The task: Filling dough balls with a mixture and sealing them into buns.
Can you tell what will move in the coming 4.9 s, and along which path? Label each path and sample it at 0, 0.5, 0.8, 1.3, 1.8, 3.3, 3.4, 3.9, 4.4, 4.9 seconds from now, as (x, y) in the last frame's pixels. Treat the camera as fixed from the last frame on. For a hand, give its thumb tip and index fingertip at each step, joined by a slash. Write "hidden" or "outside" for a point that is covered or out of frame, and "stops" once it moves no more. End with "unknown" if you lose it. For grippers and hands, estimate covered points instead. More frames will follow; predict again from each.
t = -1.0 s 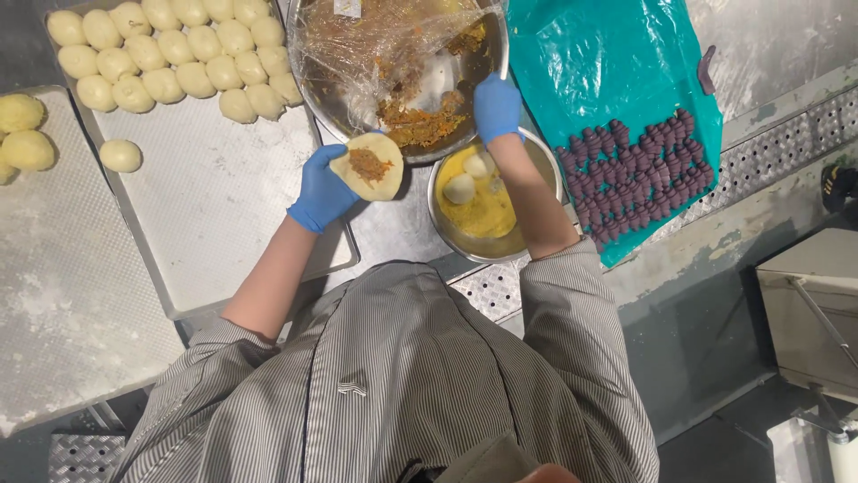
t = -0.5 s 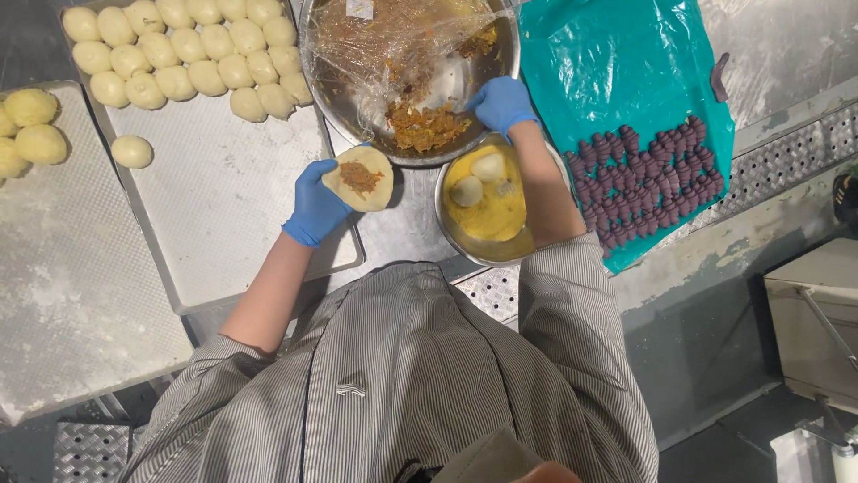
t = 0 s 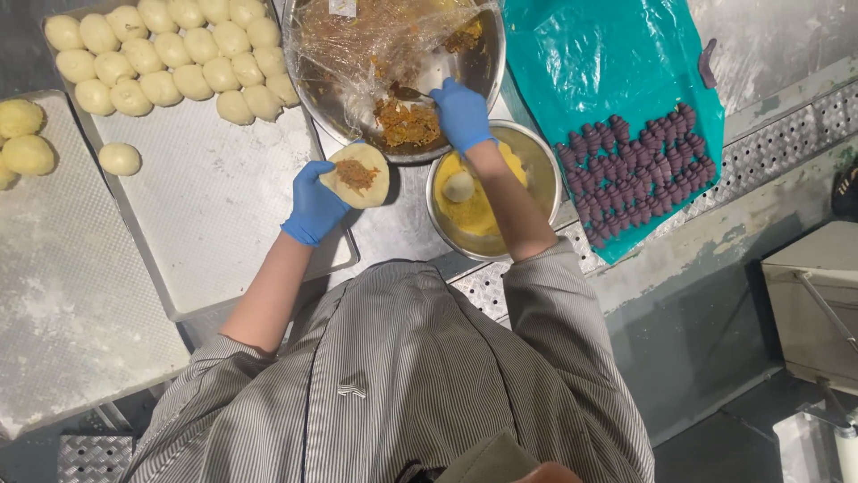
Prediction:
flat dough wrapper with filling: (358, 176) (358, 184) (365, 185) (386, 144) (398, 117) (364, 150) (382, 160) (456, 191) (499, 220) (495, 240)
metal spoon: (414, 95) (408, 110) (403, 127) (417, 112) (417, 117) (450, 105) stops
left hand: (328, 164)/(362, 149) (329, 177)/(362, 162) (337, 176)/(368, 165) (357, 138)/(388, 119) (369, 114)/(396, 88) (355, 152)/(363, 108) (373, 163)/(382, 119) (465, 196)/(466, 154) (499, 227)/(518, 176) (485, 236)/(510, 183)
right hand: (439, 104)/(436, 101) (427, 123)/(416, 118) (422, 137)/(413, 133) (449, 141)/(440, 128) (447, 173)/(442, 141) (448, 128)/(451, 114) (434, 163)/(443, 158) (489, 202)/(495, 189) (519, 232)/(539, 203) (516, 250)/(519, 236)

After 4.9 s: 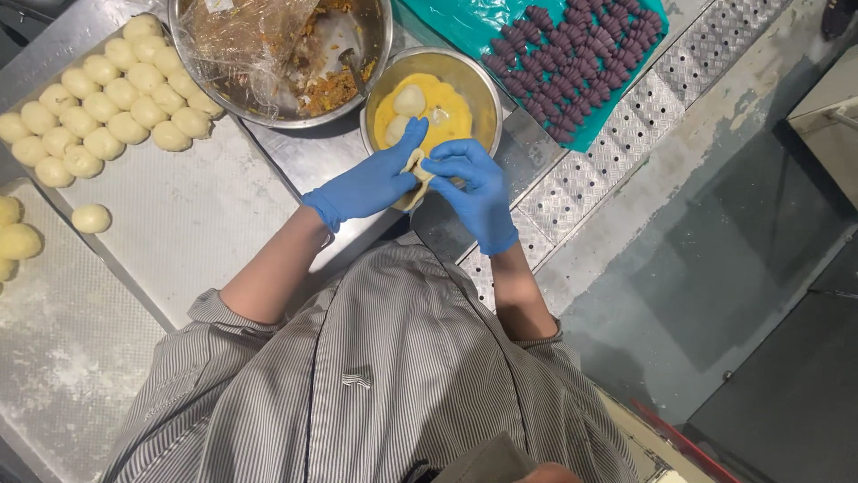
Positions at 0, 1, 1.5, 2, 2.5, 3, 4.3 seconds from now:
flat dough wrapper with filling: (416, 177) (424, 159) (426, 172) (436, 168) (428, 166) (432, 172) (403, 183)
left hand: (409, 177)/(418, 118) (405, 157)/(407, 144) (426, 163)/(423, 146) (434, 177)/(433, 153) (430, 174)/(436, 122) (428, 166)/(437, 126) (416, 134)/(438, 147)
right hand: (434, 179)/(430, 163) (447, 165)/(444, 149) (433, 184)/(430, 169) (453, 173)/(452, 157) (435, 178)/(438, 167) (439, 174)/(451, 159) (422, 180)/(406, 157)

